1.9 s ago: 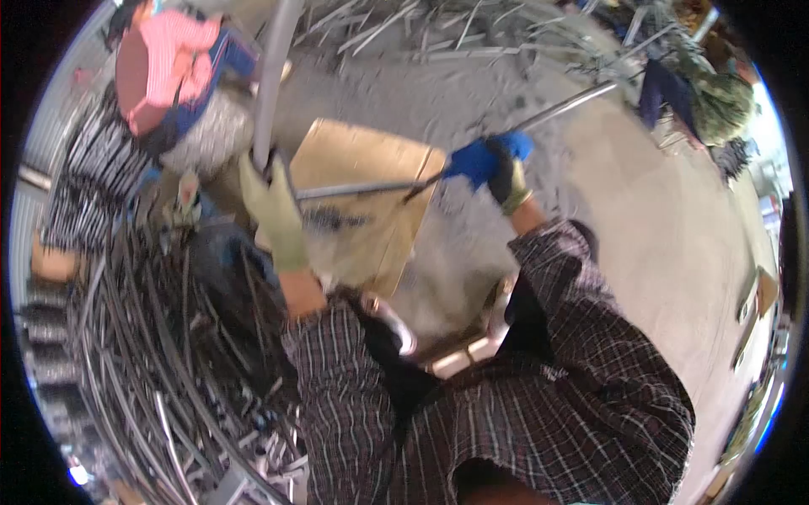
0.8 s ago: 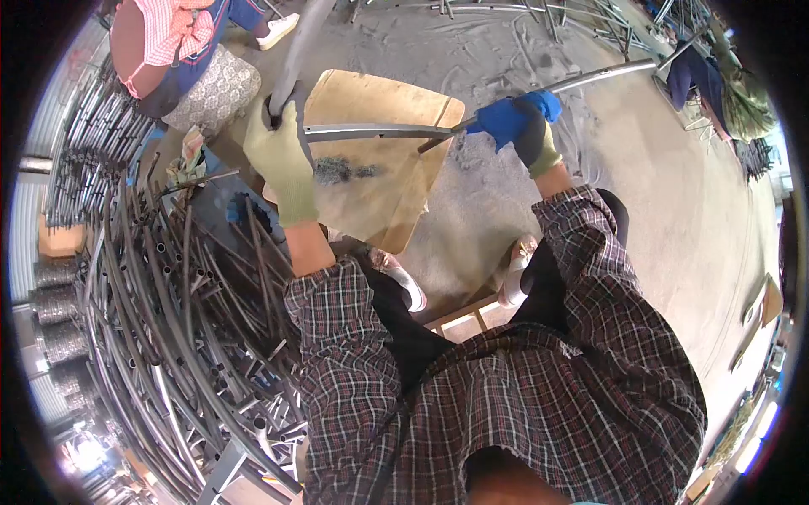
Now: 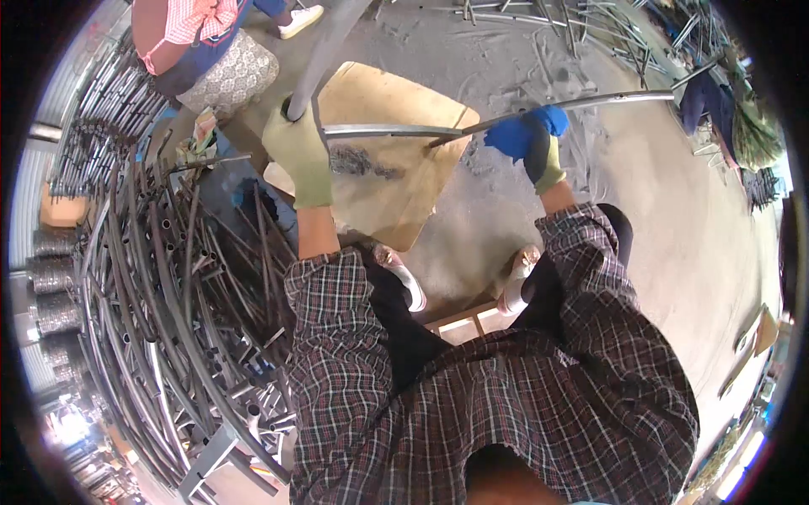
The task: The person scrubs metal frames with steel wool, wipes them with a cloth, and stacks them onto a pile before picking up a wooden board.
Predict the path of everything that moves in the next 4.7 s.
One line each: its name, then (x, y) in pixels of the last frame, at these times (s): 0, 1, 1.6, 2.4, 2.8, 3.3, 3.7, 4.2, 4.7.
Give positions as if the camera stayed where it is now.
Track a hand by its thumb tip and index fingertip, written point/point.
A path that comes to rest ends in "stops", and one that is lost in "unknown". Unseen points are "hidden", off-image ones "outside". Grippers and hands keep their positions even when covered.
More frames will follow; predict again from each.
H-shaped metal tube frame: (387, 130) (456, 76) (451, 78) (440, 73) (452, 80) (495, 80) (486, 86) (363, 133) (362, 129)
blue cloth: (523, 131) (647, 0) outside outside outside (664, 12) (655, 24) (507, 114) (500, 122)
left hand: (302, 97)/(296, 98) (303, 91)/(322, 96) (311, 91)/(329, 98) (304, 95)/(322, 99) (318, 89)/(336, 94) (351, 83)/(368, 87) (341, 71)/(360, 79) (265, 87)/(258, 94) (254, 101)/(250, 102)
right hand: (530, 117)/(527, 115) outside outside outside outside unknown

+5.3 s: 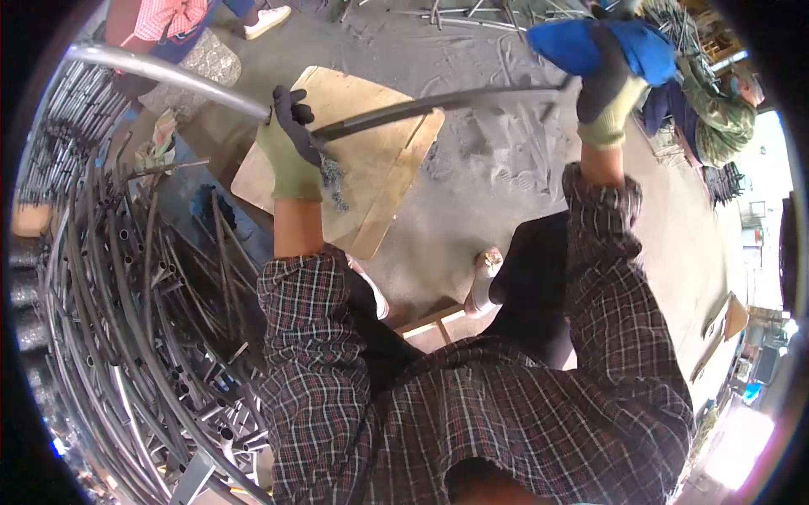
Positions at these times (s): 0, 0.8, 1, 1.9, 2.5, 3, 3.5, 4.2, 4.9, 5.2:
H-shaped metal tube frame: (432, 102) (462, 99) (459, 99) (430, 180) (448, 208) (457, 186) (483, 130) (510, 120) (469, 146) (499, 149)
blue cloth: (600, 49) (633, 60) (642, 64) (546, 164) (524, 225) (553, 195) (641, 116) (682, 111) (614, 129) (643, 142)
left hand: (284, 90)/(300, 92) (298, 93)/(318, 94) (300, 94)/(320, 96) (395, 111)/(382, 122) (465, 175)/(462, 170) (440, 160)/(430, 158) (330, 87)/(346, 94) (337, 95)/(358, 103) (343, 71)/(356, 92) (336, 76)/(351, 74)

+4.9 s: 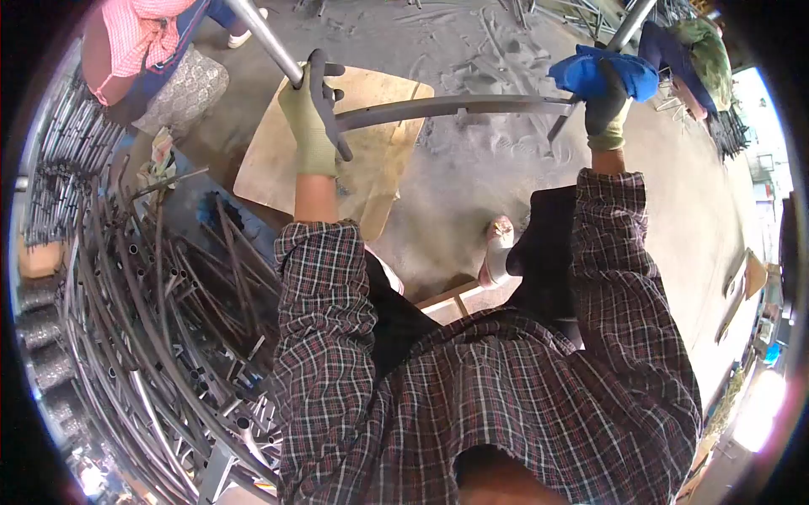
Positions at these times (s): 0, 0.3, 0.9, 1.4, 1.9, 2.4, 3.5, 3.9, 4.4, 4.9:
H-shaped metal tube frame: (455, 105) (484, 102) (508, 35) (518, 23) (566, 89) (427, 71) (252, 107) (246, 108) (262, 106) (293, 103)
blue cloth: (602, 74) (633, 83) (667, 118) (663, 113) (693, 115) (666, 68) (348, 159) (357, 150) (350, 164) (229, 131)
left hand: (320, 51)/(336, 69) (312, 56)/(328, 53) unknown
right hand: (602, 65)/(599, 56) (639, 78)/(627, 61) (679, 111)/(669, 93) (675, 113)/(668, 96) (692, 107)/(694, 98) (647, 56)/(633, 45) (358, 146)/(360, 110) (308, 172)/(301, 147) (354, 164)/(347, 142) (289, 160)/(263, 132)

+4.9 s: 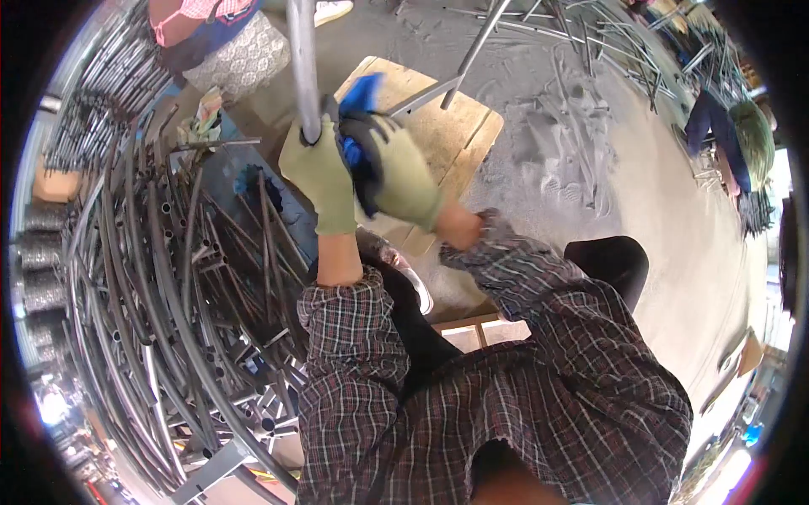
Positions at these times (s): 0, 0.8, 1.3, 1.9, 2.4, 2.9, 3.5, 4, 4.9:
H-shaped metal tube frame: (402, 107) (391, 135) (393, 132) (394, 128) (392, 127) (403, 126) (420, 127) (404, 137) (429, 124)
blue cloth: (356, 120) (427, 115) (432, 102) (436, 146) (453, 148) stops
steel wool clump: (383, 161) (383, 161) (383, 161) (383, 161) (377, 160) (419, 155) (340, 158) (389, 131) (449, 107)
left hand: (321, 118)/(317, 109) (318, 127)/(317, 118) (310, 122)/(316, 125) (313, 118)/(312, 111) (316, 114)/(318, 117) (330, 123)/(320, 109) (329, 117)/(340, 111) (302, 134)/(325, 135) (308, 122)/(331, 143)
right hand: (380, 162)/(364, 127) (418, 125)/(417, 107) (423, 124)/(415, 110) (434, 157)/(434, 132) (376, 173)/(375, 150) (420, 168)/(425, 134) (343, 172)/(339, 143) (383, 151)/(387, 134) (441, 122)/(439, 111)

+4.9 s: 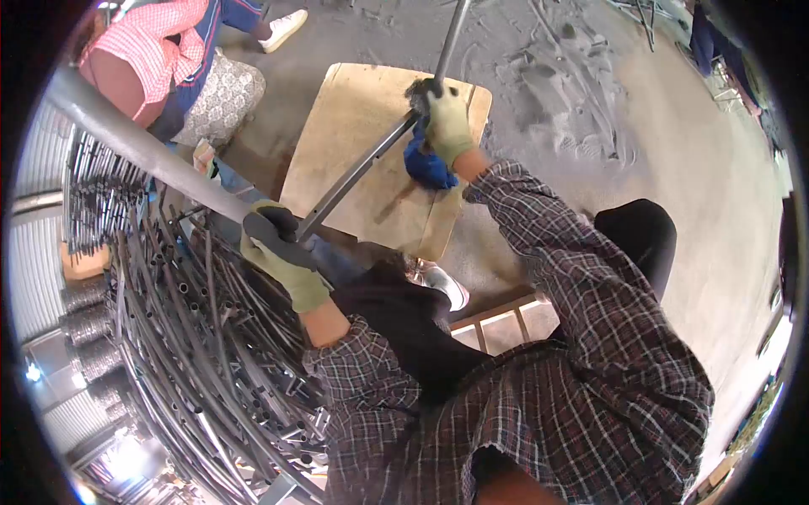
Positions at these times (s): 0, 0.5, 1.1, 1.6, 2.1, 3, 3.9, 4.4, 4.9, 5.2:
H-shaped metal tube frame: (373, 154) (358, 166) (356, 164) (354, 158) (355, 157) (359, 160) (341, 182) (348, 170) (349, 167) (345, 174)
steel wool clump: (421, 97) (407, 109) (303, 206) (310, 217) (345, 175) (396, 117) (365, 158) (334, 235) (345, 179) (321, 225)
left hand: (244, 215)/(282, 213) (240, 214)/(278, 208) (248, 214)/(282, 207) (228, 200)/(267, 203) (223, 204)/(261, 208) (228, 204)/(258, 209) (227, 200)/(263, 199) stops
right hand: (413, 119)/(407, 108) (395, 134)/(393, 129) (331, 199)/(327, 191) (341, 210)/(325, 191) (355, 166)/(354, 148) (404, 120)/(399, 114) (370, 195)/(355, 174) (363, 221)/(354, 200) (359, 213)/(349, 192) (358, 247)/(341, 223)

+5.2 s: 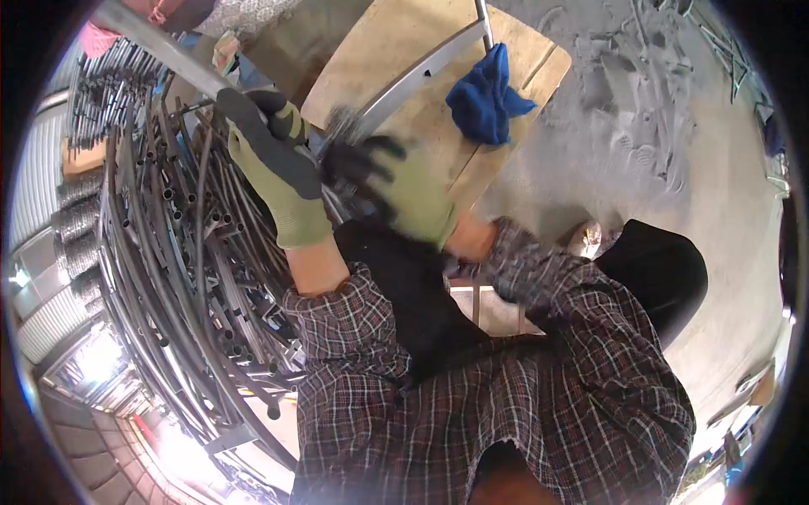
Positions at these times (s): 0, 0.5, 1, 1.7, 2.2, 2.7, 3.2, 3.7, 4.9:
H-shaped metal tube frame: (397, 91) (395, 102) (412, 76) (421, 66) (418, 71) (417, 87) (425, 90) (439, 72) (408, 103)
steel wool clump: (344, 146) (430, 65) (352, 131) (470, 31) (420, 51) (334, 131) (323, 145) (407, 90) (557, 59)
left hand: (226, 94)/(277, 104) (230, 97)/(286, 105) (226, 91)/(275, 102) (220, 96)/(265, 107) (223, 99)/(271, 110) (249, 102)/(294, 110) (249, 115)/(303, 103) (251, 115)/(303, 105) (258, 101)/(303, 103)
right hand: (382, 182)/(369, 149) (401, 84)/(410, 67) (393, 112)/(395, 87) (475, 29)/(471, 30) (438, 54)/(437, 36) (387, 112)/(383, 104) (375, 119)/(364, 106) (422, 102)/(409, 83) (566, 45)/(560, 20)

